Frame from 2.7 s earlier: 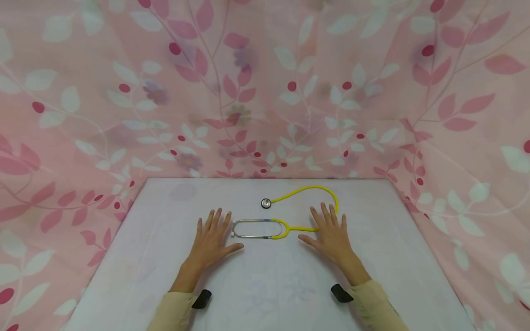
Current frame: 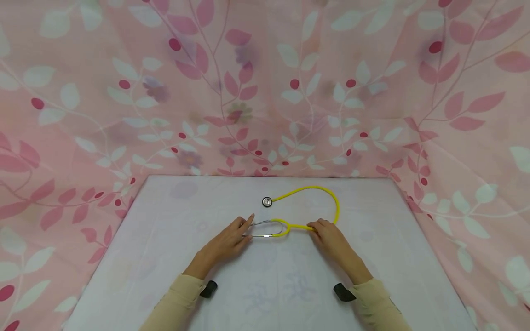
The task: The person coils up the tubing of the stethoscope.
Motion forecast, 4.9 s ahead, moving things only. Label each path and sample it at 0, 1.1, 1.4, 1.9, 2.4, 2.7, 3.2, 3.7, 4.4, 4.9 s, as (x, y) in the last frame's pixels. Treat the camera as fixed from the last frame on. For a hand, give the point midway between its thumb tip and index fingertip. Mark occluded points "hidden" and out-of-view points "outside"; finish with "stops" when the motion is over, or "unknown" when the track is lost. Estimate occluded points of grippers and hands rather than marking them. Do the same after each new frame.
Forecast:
yellow stethoscope: (287, 221) (289, 223) (284, 223) (281, 222) (270, 218) (269, 221) (268, 224) (271, 228) (275, 230) (272, 222)
left hand: (250, 229) (262, 231) (263, 230) (262, 229) (251, 220) (249, 219) (250, 223) (255, 232) (260, 232) (257, 225)
right hand: (308, 231) (276, 214) (267, 221) (262, 227) (262, 246) (263, 257) (264, 246) (266, 218) (267, 215) (261, 223)

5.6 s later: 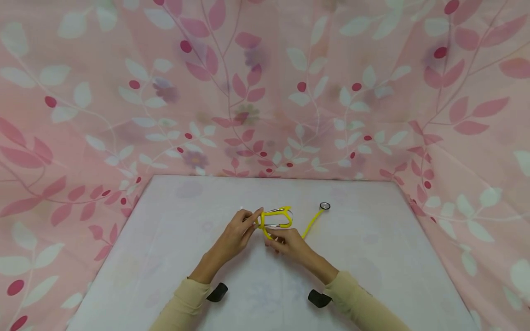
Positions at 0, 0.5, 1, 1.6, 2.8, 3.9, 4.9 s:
yellow stethoscope: (275, 222) (270, 222) (269, 222) (275, 227) (282, 231) (271, 217) (269, 223)
left hand: (258, 220) (253, 217) (254, 222) (262, 228) (269, 234) (258, 217) (256, 224)
right hand: (262, 239) (264, 250) (267, 246) (273, 218) (279, 223) (268, 240) (276, 240)

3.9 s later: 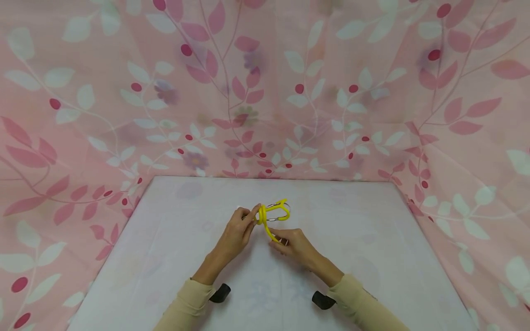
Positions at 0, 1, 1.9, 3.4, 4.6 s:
yellow stethoscope: (270, 216) (268, 222) (280, 229) (274, 217) (272, 226)
left hand: (257, 216) (255, 223) (267, 233) (261, 219) (262, 227)
right hand: (267, 239) (275, 238) (283, 213) (272, 237) (275, 246)

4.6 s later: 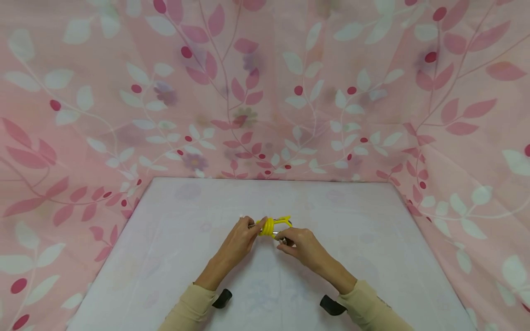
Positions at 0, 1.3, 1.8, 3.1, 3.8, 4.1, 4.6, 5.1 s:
right hand: (274, 247) (278, 236) (281, 237) (281, 237) (282, 237) (281, 233) (284, 241) (284, 242)

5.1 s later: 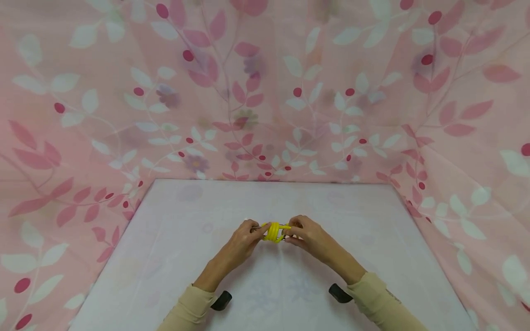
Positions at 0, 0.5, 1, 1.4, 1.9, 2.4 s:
right hand: (284, 242) (285, 240) (287, 232) (288, 235) (291, 236) (293, 230)

